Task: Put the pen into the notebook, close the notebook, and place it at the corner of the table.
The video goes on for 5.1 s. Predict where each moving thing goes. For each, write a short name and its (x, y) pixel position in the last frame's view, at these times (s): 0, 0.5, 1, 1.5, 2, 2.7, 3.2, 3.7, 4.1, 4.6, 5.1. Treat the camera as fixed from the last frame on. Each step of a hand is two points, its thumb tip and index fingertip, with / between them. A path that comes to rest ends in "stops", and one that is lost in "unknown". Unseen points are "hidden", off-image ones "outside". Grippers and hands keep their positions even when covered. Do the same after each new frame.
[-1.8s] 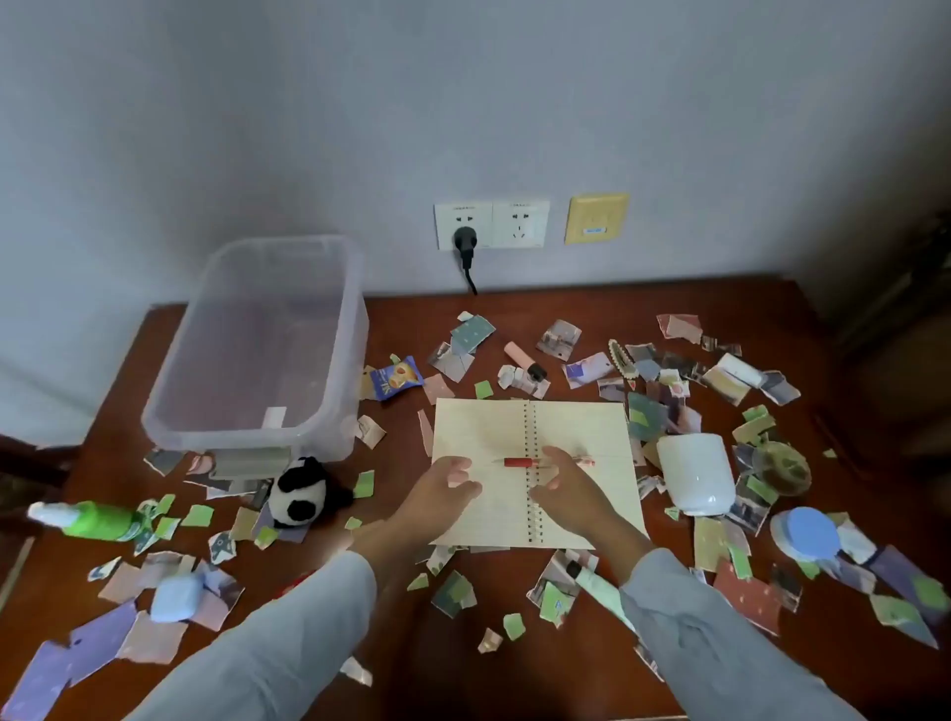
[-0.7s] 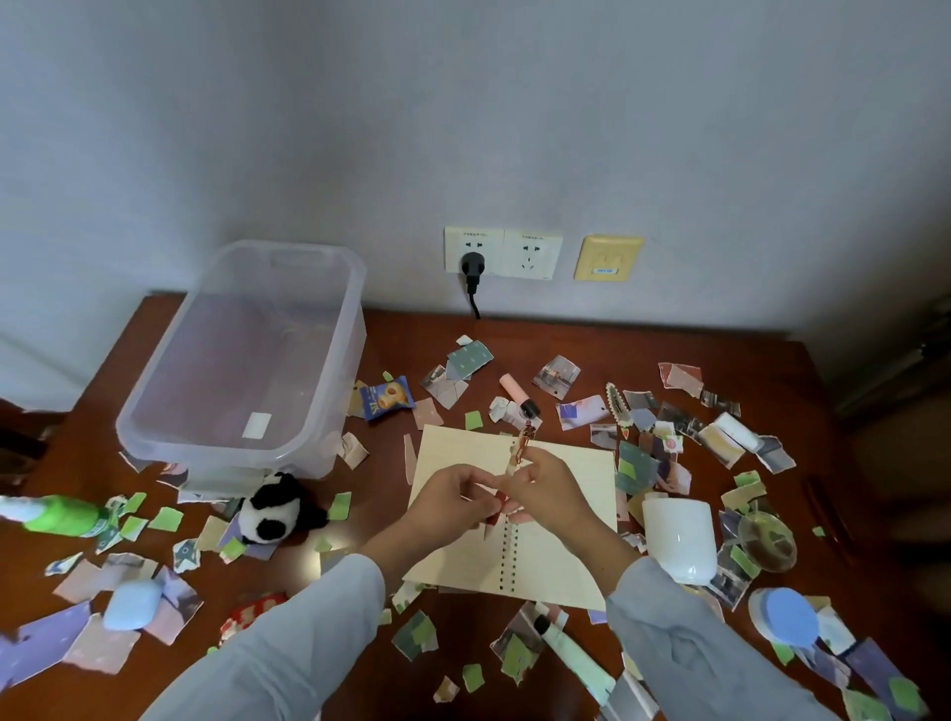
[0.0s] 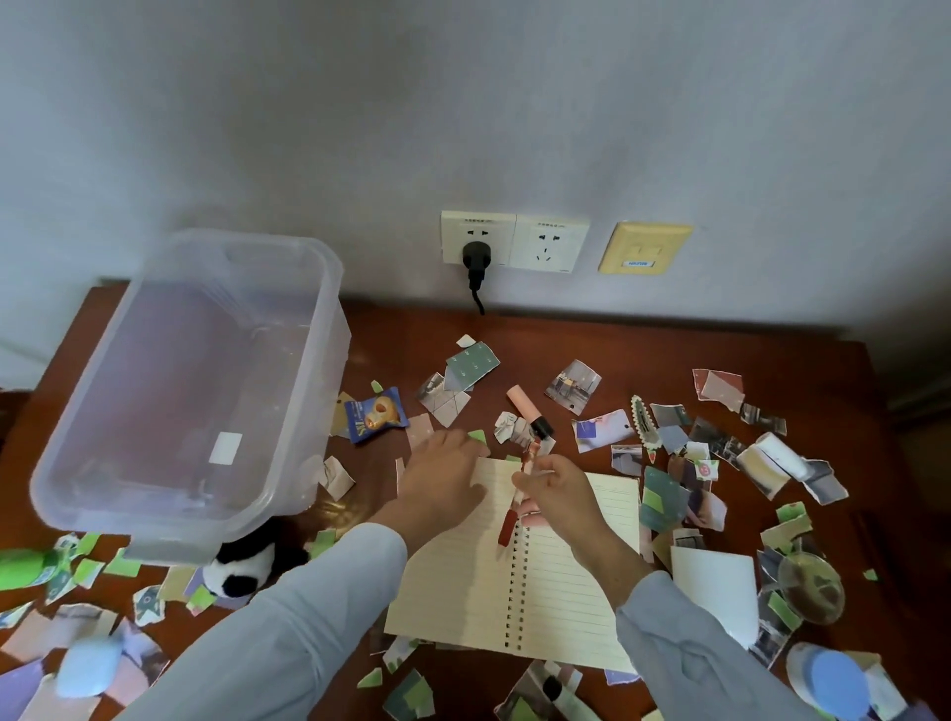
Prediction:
red pen: (519, 494) (521, 484) (520, 484) (521, 483) (516, 502) (526, 486) (532, 475) (539, 455) (440, 410) (53, 303) outside
spiral notebook: (519, 559) (517, 567) (520, 561) (522, 564) (521, 565) (568, 565) (575, 554) (576, 547) (501, 508) (227, 426) outside
left hand: (485, 480)/(487, 441) (495, 457)/(492, 460) (500, 446)/(492, 462) (504, 443)/(502, 456) (500, 440)/(496, 453) (560, 482)/(566, 505) (537, 510)/(520, 509) (535, 481)/(519, 475) (441, 441)/(439, 441) (104, 395)/(114, 371) outside
right hand: (514, 476)/(525, 470) (531, 461)/(524, 464) (516, 448)/(525, 442) (519, 459)/(522, 417) (509, 476)/(512, 431) (582, 499)/(575, 494) (613, 539)/(601, 506) (639, 536)/(627, 510) (551, 497)/(545, 501) (252, 386)/(244, 402) (5, 315)/(1, 319)

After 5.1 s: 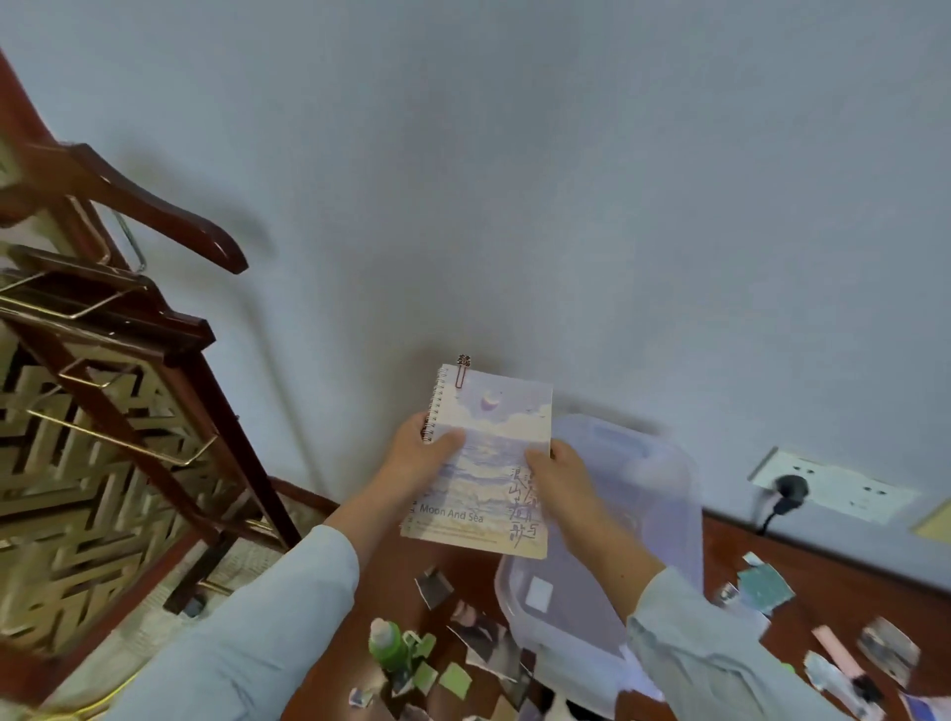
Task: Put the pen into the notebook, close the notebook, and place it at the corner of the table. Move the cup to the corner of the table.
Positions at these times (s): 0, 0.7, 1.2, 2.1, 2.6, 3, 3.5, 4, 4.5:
red pen: (461, 372) (442, 413) (444, 416) hidden hidden hidden hidden hidden hidden
spiral notebook: (483, 461) (457, 477) (460, 481) (443, 465) (443, 465) (443, 465) (443, 465) hidden hidden
left hand: (462, 431)/(455, 425) (431, 465)/(434, 442) (434, 469)/(428, 458) (534, 488)/(539, 467) (806, 665)/(818, 646) outside outside outside outside
right hand: (533, 455)/(519, 455) (474, 474)/(471, 463) (467, 471)/(495, 469) (617, 527)/(612, 499) outside/(908, 703) outside outside outside outside

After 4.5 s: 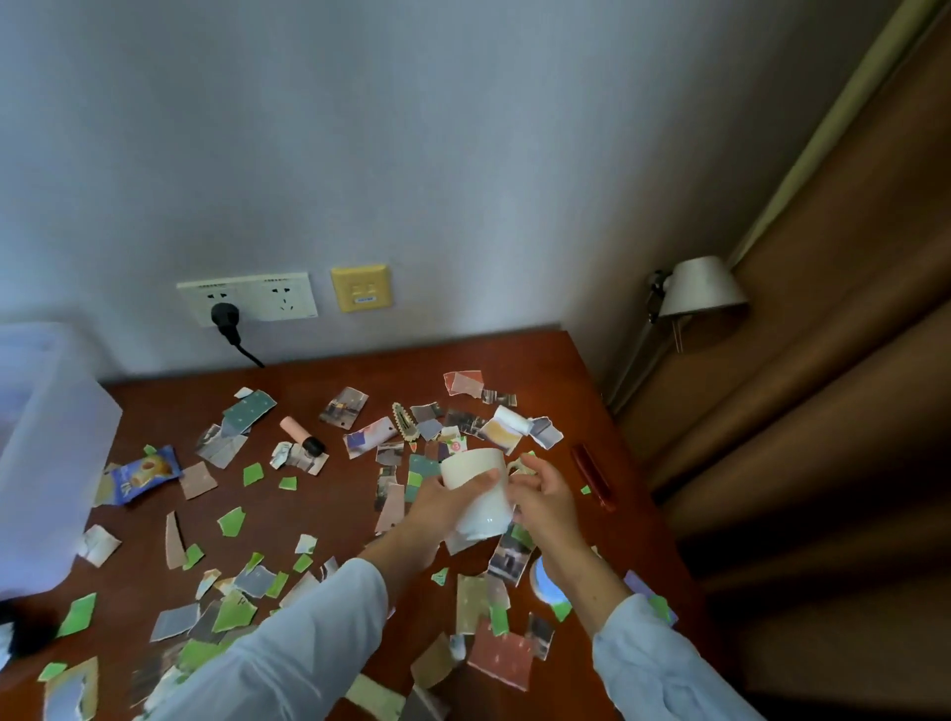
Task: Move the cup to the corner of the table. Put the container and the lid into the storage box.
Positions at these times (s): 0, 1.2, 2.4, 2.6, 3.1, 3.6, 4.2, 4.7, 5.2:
white mug: (477, 492) (551, 342) (560, 328) stops
small jar with blue lid: (547, 581) (547, 581) (547, 581) (547, 581) (547, 581) (555, 569) (561, 549) (583, 517) (544, 488)
left hand: (495, 471)/(465, 483) (568, 353)/(544, 325) (550, 367)/(526, 340) (548, 388)/(532, 365) (555, 478)/(544, 455) (547, 570)/(532, 539) (552, 546)/(541, 544) (585, 486)/(583, 508) (554, 465)/(552, 485)
right hand: (507, 486)/(517, 455) (579, 334)/(580, 324) (588, 356)/(597, 345) (593, 377)/(589, 366) (604, 465)/(590, 451) (591, 551)/(576, 532) (596, 553)/(577, 530) (619, 496)/(600, 479) (602, 478)/(597, 456)

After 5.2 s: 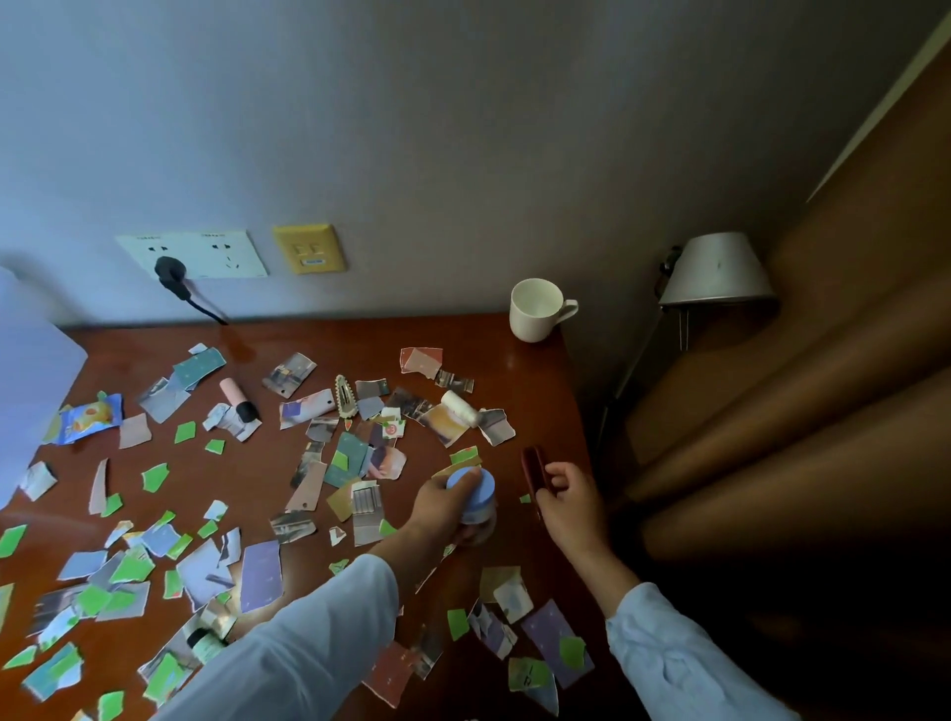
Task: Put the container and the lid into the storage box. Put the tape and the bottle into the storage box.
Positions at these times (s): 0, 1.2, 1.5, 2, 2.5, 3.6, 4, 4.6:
small jar with blue lid: (471, 494) (380, 471) (245, 463) outside outside (41, 367) (33, 362) (21, 358)
dark red folding comb: (536, 476) (446, 496) (326, 492) (8, 486) outside (55, 365) hidden hidden
left hand: (479, 472)/(479, 492) (362, 444)/(379, 462) (213, 442)/(233, 461) outside outside outside/(10, 366) outside outside
right hand: (540, 493)/(542, 467) (438, 465)/(414, 466) (302, 456)/(277, 461) outside outside (21, 354)/(49, 358) outside/(2, 341) outside

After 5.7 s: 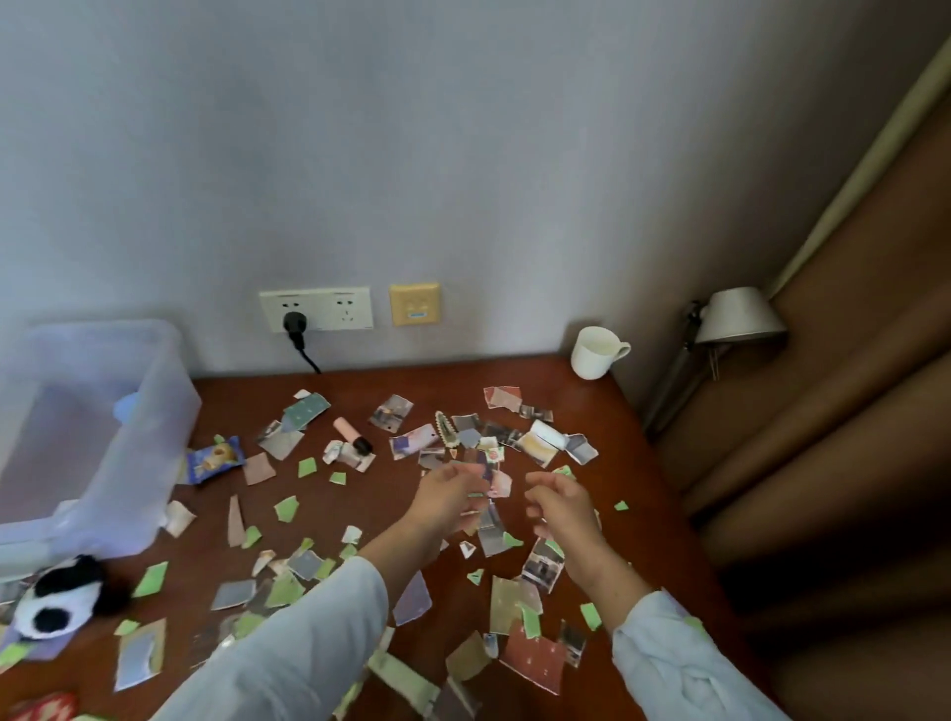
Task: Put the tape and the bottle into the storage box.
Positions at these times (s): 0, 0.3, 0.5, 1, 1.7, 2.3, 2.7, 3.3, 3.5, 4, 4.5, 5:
clear round case with yellow contents: hidden hidden (581, 514) (573, 519) (524, 472) (496, 458) (474, 458) (288, 449) (180, 446) (44, 434) (112, 447) (123, 441)
small white bottle: (548, 434) (548, 434) (548, 434) (548, 434) (548, 434) (545, 430) (519, 428) (338, 437) (231, 437) (84, 423) (127, 431) (141, 447)
left hand: (477, 476)/(484, 473) (533, 506)/(542, 508) (543, 509)/(554, 512) (550, 506)/(558, 509) (515, 452)/(514, 456) (486, 439)/(488, 439) (460, 443)/(464, 439) (252, 443)/(272, 443) (126, 440)/(149, 438) outside (90, 440)/(91, 440) (95, 434)/(92, 436)
right hand: (533, 489)/(525, 477) (568, 513)/(567, 497) (564, 515)/(574, 500) (569, 530)/(572, 485) (532, 457)/(530, 444) (541, 451)/(528, 437) (509, 438)/(526, 431) (332, 417)/(318, 431) (224, 416)/(210, 437) (72, 410)/(46, 404) (106, 437)/(90, 425) (121, 439)/(121, 433)

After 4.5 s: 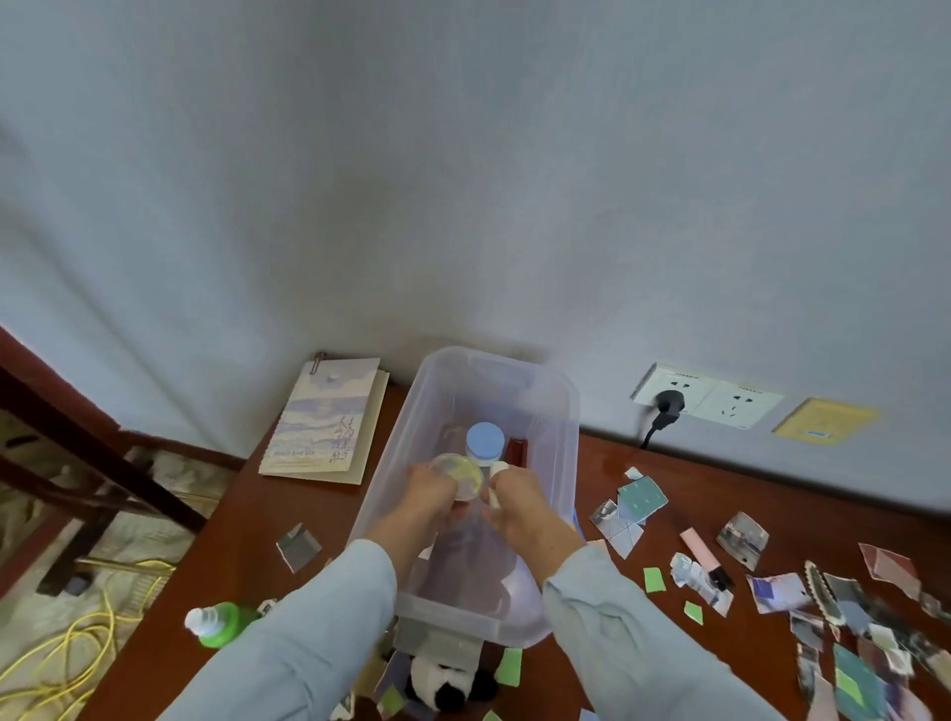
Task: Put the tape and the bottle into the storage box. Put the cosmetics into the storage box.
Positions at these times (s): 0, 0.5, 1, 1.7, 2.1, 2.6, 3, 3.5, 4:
small white bottle: (498, 482) (477, 485) (486, 488) (488, 488) (488, 488) (488, 488) hidden hidden hidden
pink cosmetic tube with black cap: (706, 557) (706, 557) (706, 557) (706, 557) (706, 557) (706, 557) (706, 557) (721, 556) (757, 570)
pearl hair clip: (823, 593) (823, 593) (823, 593) (823, 593) (823, 593) (823, 593) (823, 593) (810, 585) (796, 584)
left hand: (475, 486)/(457, 475) (458, 468)/(454, 468) (464, 465)/(453, 453) (613, 564)/(630, 552) (755, 635)/(769, 625) (778, 612)/(779, 597) (722, 574)/(738, 548) (722, 559)/(729, 537) (763, 567)/(758, 554)
right hand: (485, 486)/(477, 470) (473, 477)/(466, 466) (483, 469)/(475, 457) (710, 608)/(693, 578) (863, 697)/(840, 668) (863, 648)/(856, 632) (791, 581)/(781, 567) (803, 576)/(801, 556) (809, 582)/(803, 567)

